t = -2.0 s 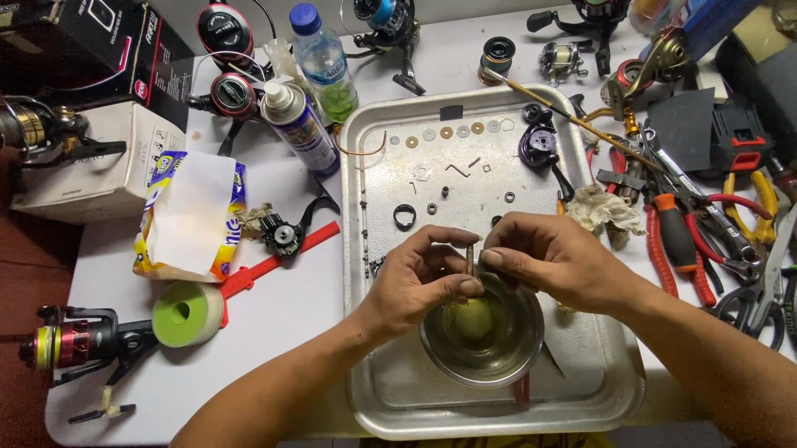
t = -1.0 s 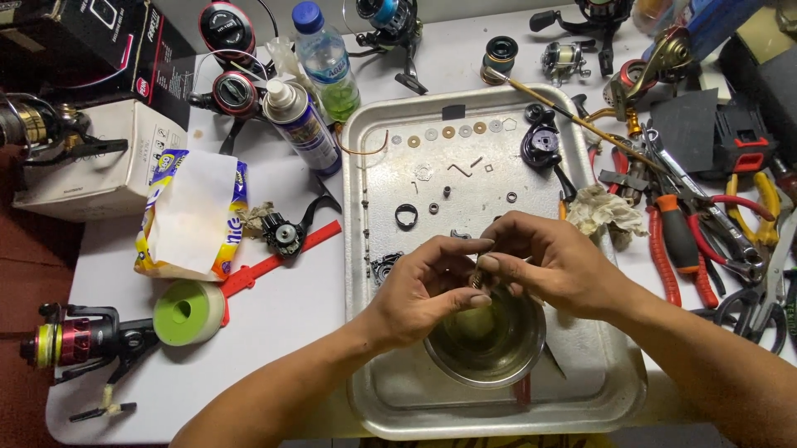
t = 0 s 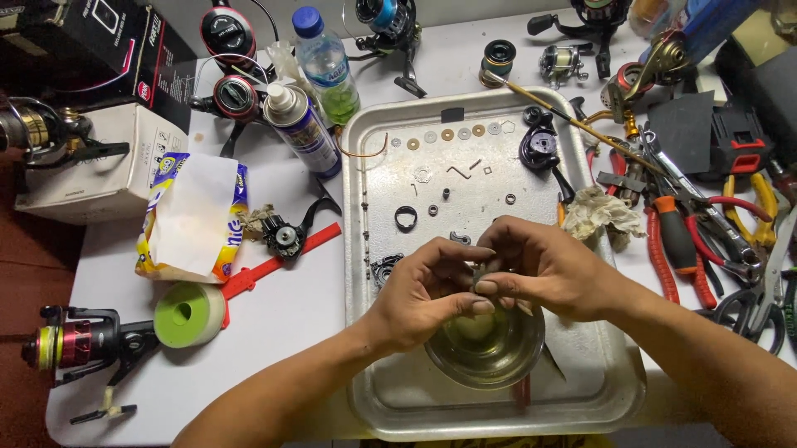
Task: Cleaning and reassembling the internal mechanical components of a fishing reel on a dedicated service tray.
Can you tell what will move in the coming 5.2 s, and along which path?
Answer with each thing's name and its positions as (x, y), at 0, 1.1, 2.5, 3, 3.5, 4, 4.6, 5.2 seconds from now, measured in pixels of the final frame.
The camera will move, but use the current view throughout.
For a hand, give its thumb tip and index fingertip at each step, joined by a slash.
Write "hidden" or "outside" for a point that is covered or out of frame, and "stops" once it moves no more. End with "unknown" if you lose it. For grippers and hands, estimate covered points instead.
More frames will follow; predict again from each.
left hand: (490, 305)/(488, 247) (495, 302)/(494, 252) (479, 294)/(475, 239) (499, 311)/(496, 256) (486, 305)/(487, 248) (478, 291)/(479, 238) stops
right hand: (481, 285)/(476, 264) (478, 282)/(481, 271) (499, 263)/(494, 272) (476, 289)/(487, 299) (491, 281)/(495, 288) (493, 273)/(489, 270) (489, 273)/(496, 269) (495, 262)/(501, 261)

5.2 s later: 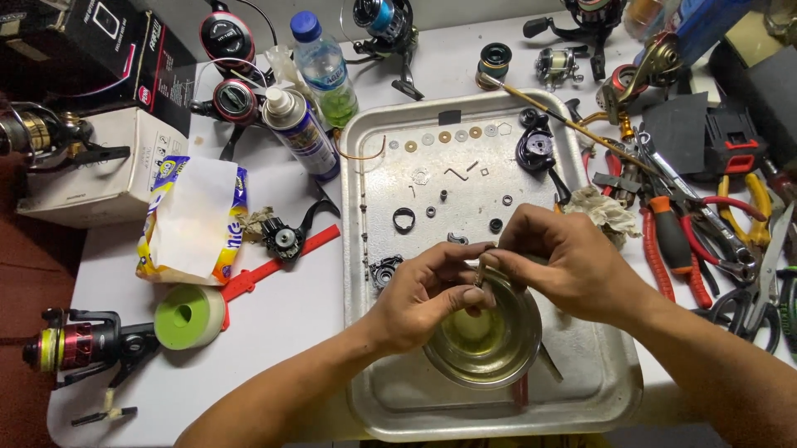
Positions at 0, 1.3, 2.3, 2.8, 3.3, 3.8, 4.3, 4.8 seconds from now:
small piece of dark sandpaper: (487, 256) (485, 285) (486, 264) (485, 265) (484, 266) hidden hidden hidden
left hand: (479, 292)/(487, 245) (461, 274)/(464, 222) (471, 279)/(475, 270) (466, 277)/(470, 268) (471, 279)/(475, 272) (464, 280)/(470, 270) stops
right hand: (491, 263)/(497, 261) (485, 270)/(479, 278) (484, 267)/(484, 280) (486, 268)/(483, 281) (484, 267)/(486, 280) (489, 269)/(485, 280) (486, 269)/(483, 281) (481, 274)/(483, 286)

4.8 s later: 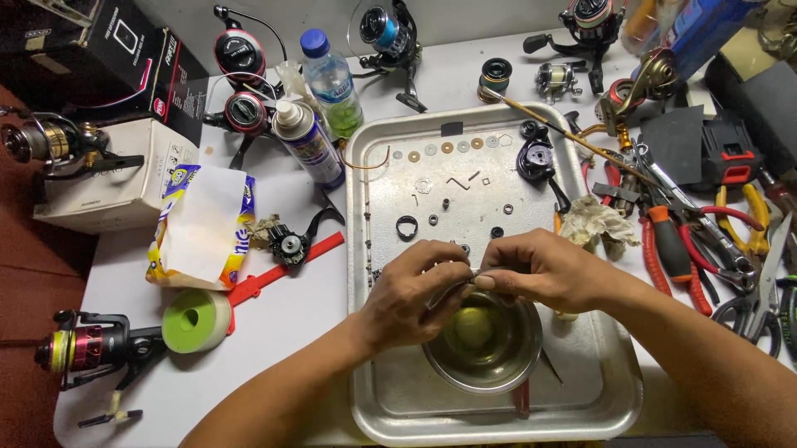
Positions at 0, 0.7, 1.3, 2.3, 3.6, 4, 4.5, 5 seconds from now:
small brass reel shaft: (471, 279) (464, 260) (470, 277) (484, 292) (489, 296) (490, 296) (493, 296) (489, 289)
small piece of dark sandpaper: hidden (508, 260) (480, 278) (494, 296) hidden hidden hidden (493, 283)
left hand: (465, 286)/(474, 278) (450, 262)/(452, 262) (465, 279)/(469, 275) (475, 305)/(480, 294) (477, 304)/(480, 296) (475, 306)/(480, 294) (478, 308)/(483, 294) (473, 300)/(478, 289)
right hand: (482, 279)/(483, 291) (508, 255)/(493, 245) (479, 282)/(476, 288) (492, 306)/(518, 299) (491, 302)/(496, 307) (495, 301)/(503, 309) (495, 304)/(501, 309) (499, 291)/(507, 299)

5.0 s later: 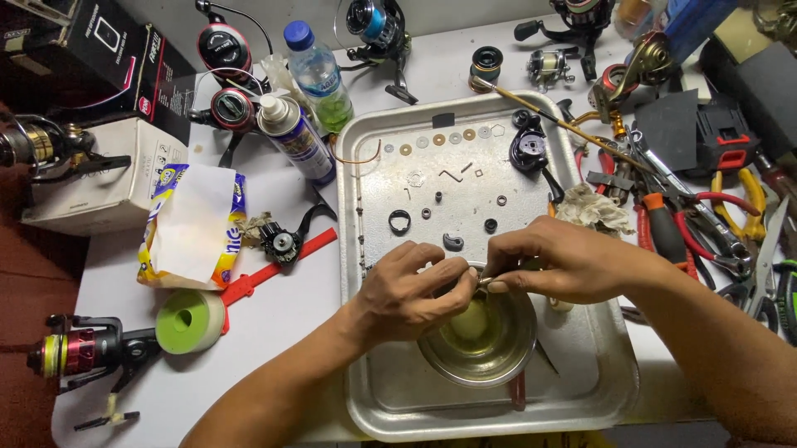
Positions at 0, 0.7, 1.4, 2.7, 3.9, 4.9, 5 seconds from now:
small brass reel shaft: (482, 283) (480, 282) (476, 278) (480, 280) (482, 273) (470, 269) (470, 268)
left hand: (465, 293)/(470, 282) (465, 292)/(471, 283) (464, 283)/(474, 277) stops
right hand: (491, 284)/(500, 291) (486, 287)/(491, 294) (491, 277)/(497, 274) (485, 283)/(489, 285) (497, 262)/(488, 280) (474, 268)/(475, 276) (478, 262)/(475, 273)

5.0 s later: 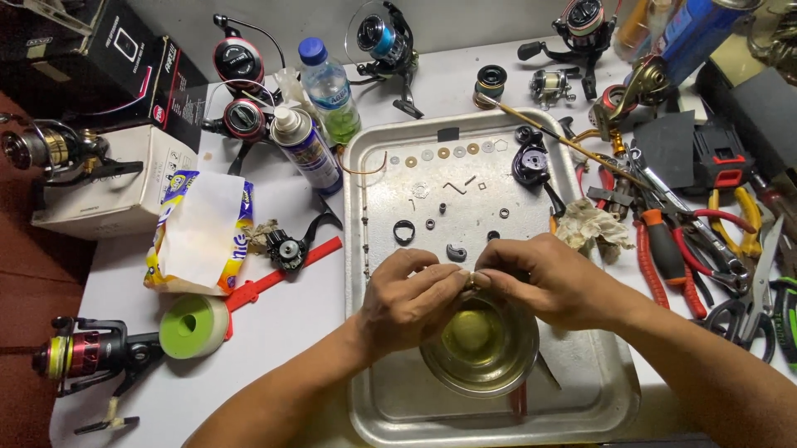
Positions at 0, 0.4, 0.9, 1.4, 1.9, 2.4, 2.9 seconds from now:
small brass reel shaft: (473, 279) (475, 284) (476, 287) (479, 294) (478, 294) (480, 293) (474, 277)
small piece of dark sandpaper: hidden (487, 287) (484, 295) hidden hidden hidden (502, 264)
left hand: (469, 288)/(470, 281) (470, 292)/(470, 280) (472, 296)/(472, 289) (477, 300)/(474, 295) (477, 298)/(479, 293) (481, 301)/(478, 294) (464, 288)/(462, 278)
right hand: (481, 273)/(478, 284) (486, 272)/(480, 289) (489, 284)/(486, 295) (490, 287)/(494, 304) (483, 294)/(491, 304) (489, 291)/(493, 303) (511, 274)/(486, 255)

